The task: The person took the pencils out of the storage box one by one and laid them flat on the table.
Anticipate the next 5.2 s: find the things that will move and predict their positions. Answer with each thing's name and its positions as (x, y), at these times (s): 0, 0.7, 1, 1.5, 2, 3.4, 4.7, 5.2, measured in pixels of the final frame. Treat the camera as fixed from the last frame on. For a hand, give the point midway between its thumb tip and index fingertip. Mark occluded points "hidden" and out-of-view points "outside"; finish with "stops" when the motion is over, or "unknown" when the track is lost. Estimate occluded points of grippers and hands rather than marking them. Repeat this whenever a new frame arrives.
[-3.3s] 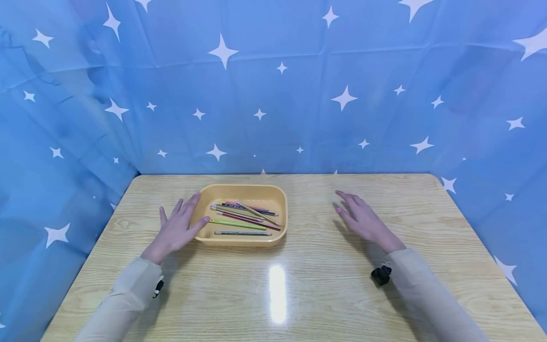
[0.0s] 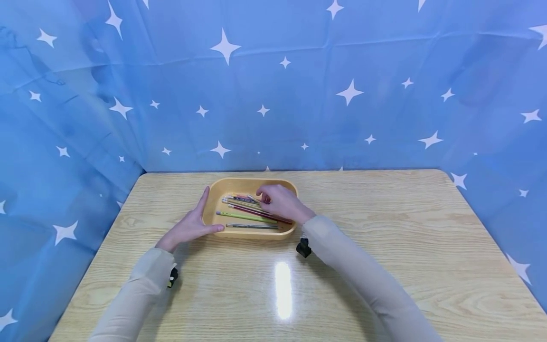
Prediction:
tan wooden pencil: (267, 207) (265, 207) (264, 207) (262, 201) (265, 198) (310, 195) (363, 217) (365, 217)
right hand: (265, 201) (265, 202) (264, 201) (262, 194) (266, 189) (310, 184) (365, 204) (367, 206)

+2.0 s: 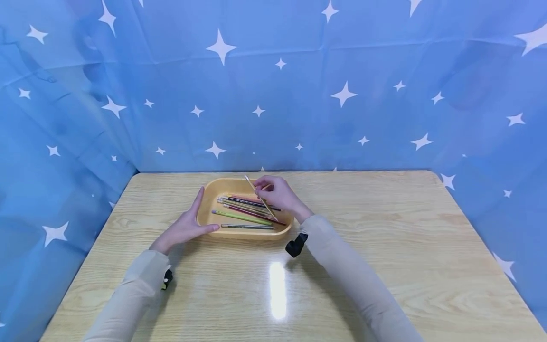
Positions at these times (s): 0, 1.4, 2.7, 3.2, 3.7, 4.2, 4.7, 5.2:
tan wooden pencil: (261, 198) (305, 195) (356, 216) stops
right hand: (261, 189) (304, 185) (358, 203) (360, 206) (360, 204) (359, 200) (345, 198) (329, 196)

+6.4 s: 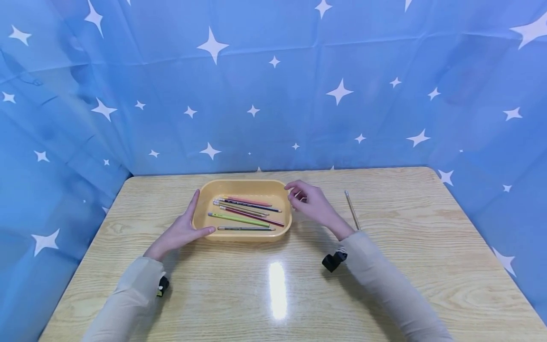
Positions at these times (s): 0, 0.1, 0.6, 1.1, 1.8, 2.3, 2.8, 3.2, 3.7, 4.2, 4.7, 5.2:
lime green pencil: (239, 220) (239, 220) (239, 220) (239, 220) (239, 220) (239, 220) (239, 220) (239, 218) (240, 218) (241, 216) (242, 213) (244, 207)
right hand: (294, 194) (292, 194) (282, 194) (270, 201) (256, 209) (247, 216) (243, 221) (248, 218) (249, 219) (249, 218) (247, 213) (250, 208)

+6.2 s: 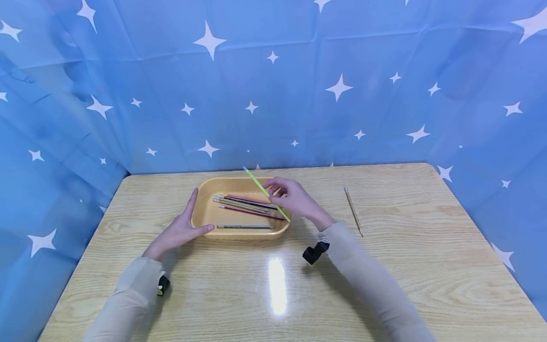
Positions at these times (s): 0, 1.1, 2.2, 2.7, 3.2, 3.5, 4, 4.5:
lime green pencil: (267, 194) (305, 205) (341, 210) stops
right hand: (273, 194) (312, 205) (348, 207) (354, 206) (355, 207) (355, 207) (353, 204) (344, 201)

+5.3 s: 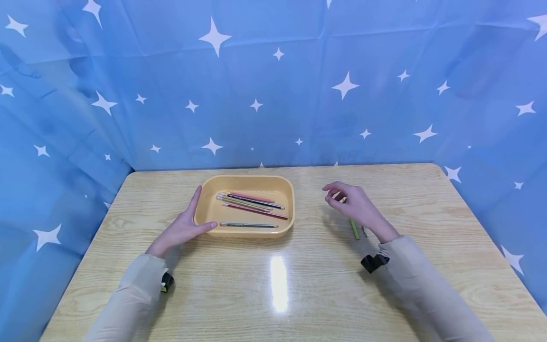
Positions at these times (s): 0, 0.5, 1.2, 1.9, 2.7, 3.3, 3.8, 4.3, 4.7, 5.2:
dark blue-green pencil: (249, 225) (249, 225) (249, 225) (249, 225) (249, 225) (249, 225) (250, 224) (250, 223) (248, 221) (247, 212)
right hand: (331, 195) (318, 195) (293, 199) (275, 207) (261, 224) (257, 228) (260, 228) (258, 226) (257, 221) (256, 215)

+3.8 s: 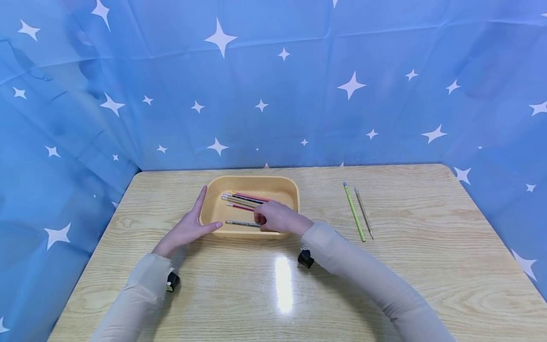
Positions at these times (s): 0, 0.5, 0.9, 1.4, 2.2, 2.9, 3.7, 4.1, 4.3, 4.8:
dark blue-green pencil: (255, 224) (255, 223) (253, 221) (252, 213) (263, 204) (285, 201) (311, 199) (326, 198) (332, 200) (350, 205)
right hand: (265, 228) (263, 226) (262, 222) (261, 216) (270, 206) (291, 202) (321, 199) (334, 199) (341, 200) (359, 205)

